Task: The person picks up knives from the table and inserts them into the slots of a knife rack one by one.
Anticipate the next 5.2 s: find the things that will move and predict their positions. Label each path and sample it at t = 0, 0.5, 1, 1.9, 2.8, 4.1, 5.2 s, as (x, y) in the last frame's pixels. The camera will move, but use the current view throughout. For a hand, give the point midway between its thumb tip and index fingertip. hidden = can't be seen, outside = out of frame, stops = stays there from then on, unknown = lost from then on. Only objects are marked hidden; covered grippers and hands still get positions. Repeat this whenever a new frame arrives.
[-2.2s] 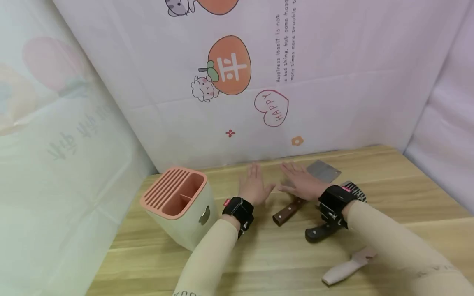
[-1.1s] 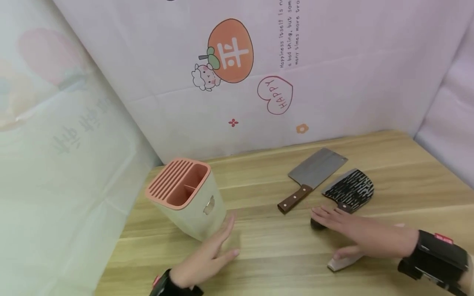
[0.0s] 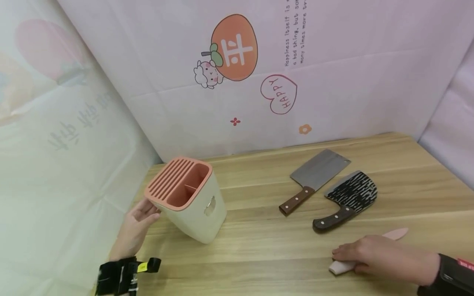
small pale pink knife: (368, 251) (365, 251) (324, 212) (207, 120) (177, 152) (187, 167) (187, 167)
left hand: (161, 201) (165, 195) (168, 195) (169, 194) (169, 194) (170, 196) (171, 200)
right hand: (347, 265) (343, 266) (308, 215) (223, 94) (170, 130) (207, 170) (329, 225)

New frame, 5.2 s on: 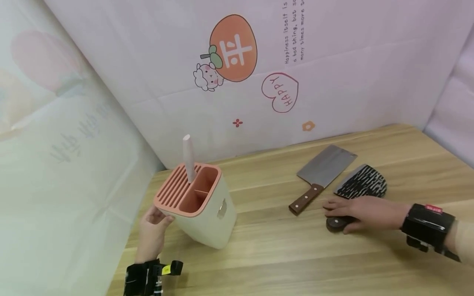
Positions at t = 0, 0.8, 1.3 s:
black patterned cleaver with dark handle: (358, 192) (357, 183) (312, 163)
right hand: (338, 223) (339, 207) (304, 153)

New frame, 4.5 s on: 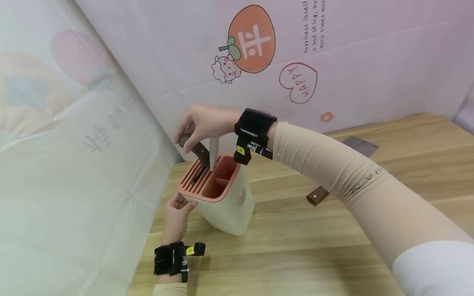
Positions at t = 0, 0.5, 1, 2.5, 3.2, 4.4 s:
steel cleaver with brown wooden handle: (355, 150) (355, 150) (355, 150) (341, 160) (341, 149) (285, 115)
right hand: (185, 149) (196, 154) (273, 172) (323, 194) (325, 177) (313, 60)

